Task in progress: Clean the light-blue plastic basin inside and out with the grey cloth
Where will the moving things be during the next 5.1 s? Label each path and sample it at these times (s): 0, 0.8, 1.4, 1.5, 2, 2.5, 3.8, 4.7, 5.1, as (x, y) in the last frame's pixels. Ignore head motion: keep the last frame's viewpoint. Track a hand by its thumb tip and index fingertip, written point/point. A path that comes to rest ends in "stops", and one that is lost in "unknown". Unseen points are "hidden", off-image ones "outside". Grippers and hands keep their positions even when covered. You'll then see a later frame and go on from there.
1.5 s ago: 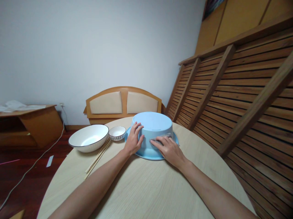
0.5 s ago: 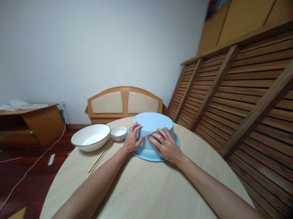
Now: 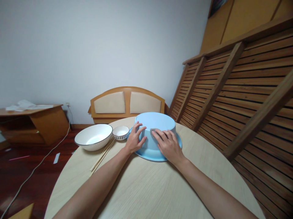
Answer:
grey cloth: (156, 133) (158, 145) (163, 134) (164, 135) (161, 133) (157, 139) hidden (161, 153) (157, 149)
right hand: (159, 140)/(152, 132) (163, 149)/(154, 145) (169, 141)/(161, 130) (169, 142)/(161, 132) (166, 140)/(158, 129) (155, 145)/(147, 140) (155, 160)/(150, 159) (166, 156)/(159, 155) (160, 152)/(153, 150)

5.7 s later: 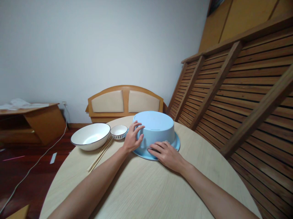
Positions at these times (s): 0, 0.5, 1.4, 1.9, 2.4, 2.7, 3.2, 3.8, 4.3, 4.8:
grey cloth: (161, 145) (159, 137) (163, 133) (164, 139) (162, 140) (161, 151) (164, 134) (160, 133) (158, 135) (155, 136)
right hand: (155, 153)/(148, 151) (162, 143)/(152, 137) (169, 141)/(160, 130) (169, 145)/(159, 140) (168, 146)/(158, 140) (166, 154)/(157, 151) (168, 141)/(160, 133) (166, 141)/(157, 133) (162, 142)/(153, 136) (158, 143)/(149, 138)

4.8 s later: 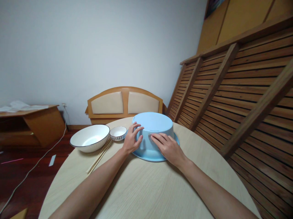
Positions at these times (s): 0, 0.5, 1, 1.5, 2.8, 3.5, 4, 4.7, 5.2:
light-blue plastic basin: (153, 135) (153, 135) (153, 135) (153, 135) hidden (153, 135) (153, 135) (157, 140) (156, 138)
grey cloth: (154, 137) (151, 148) (151, 156) (158, 156) (164, 157) (156, 155) (164, 148) (157, 139) (156, 134)
right hand: (157, 144)/(149, 139) (153, 153)/(145, 149) (152, 160)/(148, 160) (163, 159)/(155, 161) (170, 159)/(162, 162) (161, 157)/(154, 156) (168, 150)/(160, 149) (159, 146)/(151, 140) (160, 141)/(152, 134)

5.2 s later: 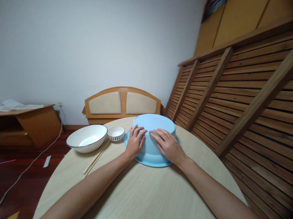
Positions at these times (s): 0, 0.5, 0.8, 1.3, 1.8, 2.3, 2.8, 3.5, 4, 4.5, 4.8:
grey cloth: (153, 134) (159, 136) (161, 144) (157, 145) (158, 145) (158, 136) (153, 141) (153, 156) (149, 158) (141, 164) (152, 166)
right hand: (158, 141)/(150, 134) (161, 141)/(156, 131) (153, 154)/(144, 148) (155, 152)/(146, 147) (154, 152)/(146, 147) (163, 143)/(156, 133) (156, 148)/(148, 141) (153, 168)/(148, 167) (152, 163)/(146, 161) (144, 166)/(138, 163) (158, 168)/(153, 172)

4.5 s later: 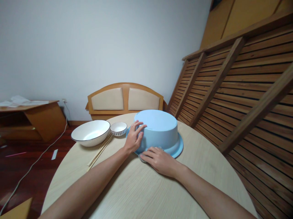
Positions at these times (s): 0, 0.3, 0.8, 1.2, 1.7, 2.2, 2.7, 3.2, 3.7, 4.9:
grey cloth: (143, 158) (154, 161) (149, 153) (149, 151) (155, 137) (157, 138) (158, 137) (160, 133) stops
left hand: (142, 132)/(147, 126) (142, 132)/(146, 127) (142, 132)/(146, 127) (142, 132)/(146, 126) (142, 132)/(146, 127) (142, 132)/(146, 126) (142, 132)/(146, 127) (142, 133)/(144, 127) (142, 134)/(144, 126) (144, 138)/(147, 127)
right hand: (147, 161)/(141, 158) (160, 163)/(155, 167) (152, 156)/(146, 154) (151, 155)/(147, 153) (155, 144)/(148, 138) (159, 145)/(152, 140) (161, 144)/(153, 138) (164, 141)/(156, 133) (163, 141)/(156, 134) (162, 140)/(154, 132)

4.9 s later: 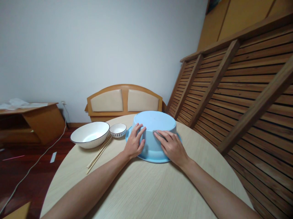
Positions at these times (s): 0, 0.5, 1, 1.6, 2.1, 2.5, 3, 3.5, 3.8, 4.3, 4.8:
grey cloth: (157, 134) (156, 133) (157, 143) (156, 143) (162, 134) (157, 148) (152, 155) (151, 157) (151, 152) (154, 149) (158, 142)
right hand: (161, 141)/(153, 133) (160, 139)/(152, 131) (157, 149)/(149, 145) (160, 147)/(152, 144) (166, 140)/(158, 134) (148, 157)/(144, 154) (153, 162)/(149, 162) (153, 162)/(149, 164) (154, 158)/(148, 157) (157, 153)/(151, 151) (162, 147)/(153, 144)

